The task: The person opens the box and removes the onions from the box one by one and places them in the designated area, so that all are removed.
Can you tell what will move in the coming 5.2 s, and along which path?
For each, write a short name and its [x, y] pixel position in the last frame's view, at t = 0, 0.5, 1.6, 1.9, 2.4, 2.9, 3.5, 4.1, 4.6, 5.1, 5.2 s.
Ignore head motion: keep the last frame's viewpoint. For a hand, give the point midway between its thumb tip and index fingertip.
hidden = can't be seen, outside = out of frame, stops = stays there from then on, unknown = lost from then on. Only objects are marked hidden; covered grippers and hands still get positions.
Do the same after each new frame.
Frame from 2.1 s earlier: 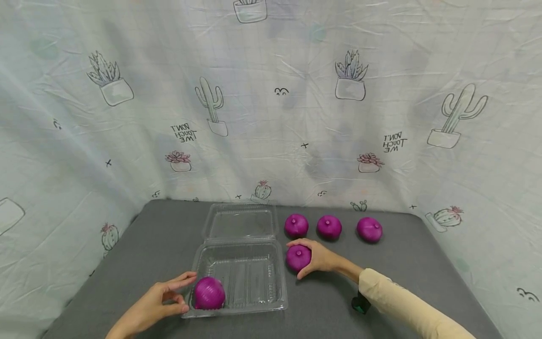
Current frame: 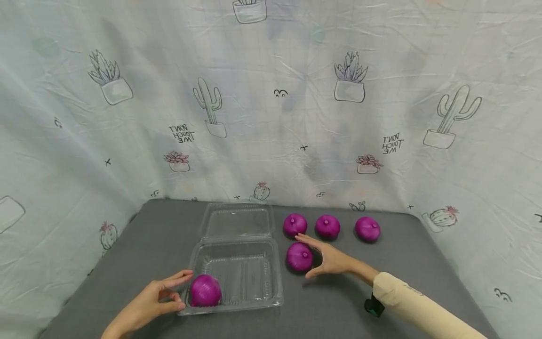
purple onion: [205, 291] [205, 291] [205, 291] [205, 291] [205, 291] [205, 291] [220, 291] [232, 291] [234, 275] [237, 269] [239, 268]
right hand: [298, 258] [292, 248] [232, 296] [230, 293] [223, 277] [209, 277] [213, 287] [222, 299] [226, 284] [230, 279] [232, 279]

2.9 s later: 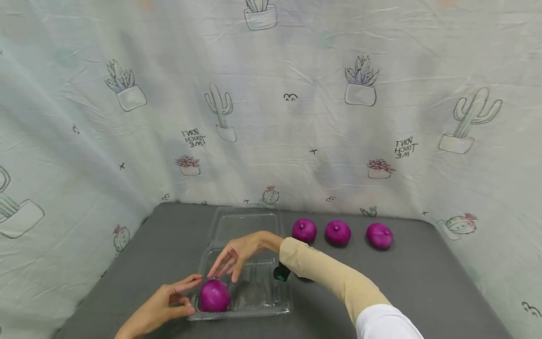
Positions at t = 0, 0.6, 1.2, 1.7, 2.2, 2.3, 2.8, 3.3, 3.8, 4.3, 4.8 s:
purple onion: [214, 297] [229, 296] [241, 296] [243, 280] [246, 274] [248, 273] [257, 276] [274, 291] [299, 294] [320, 319] [337, 323]
right hand: [218, 281] [221, 291] [231, 304] [234, 289] [239, 284] [241, 284] [247, 283] [261, 294] [283, 300] [304, 326] [323, 328]

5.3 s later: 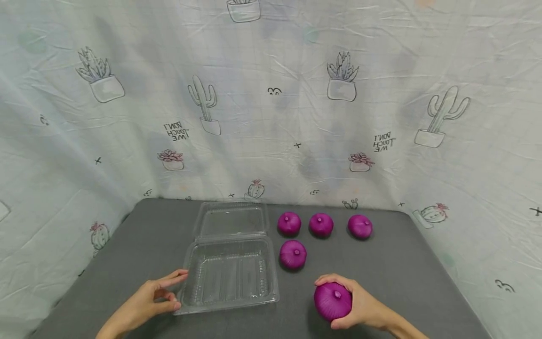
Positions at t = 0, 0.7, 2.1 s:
purple onion: [333, 301] [337, 267] [333, 255]
right hand: [323, 306] [327, 270] [324, 258]

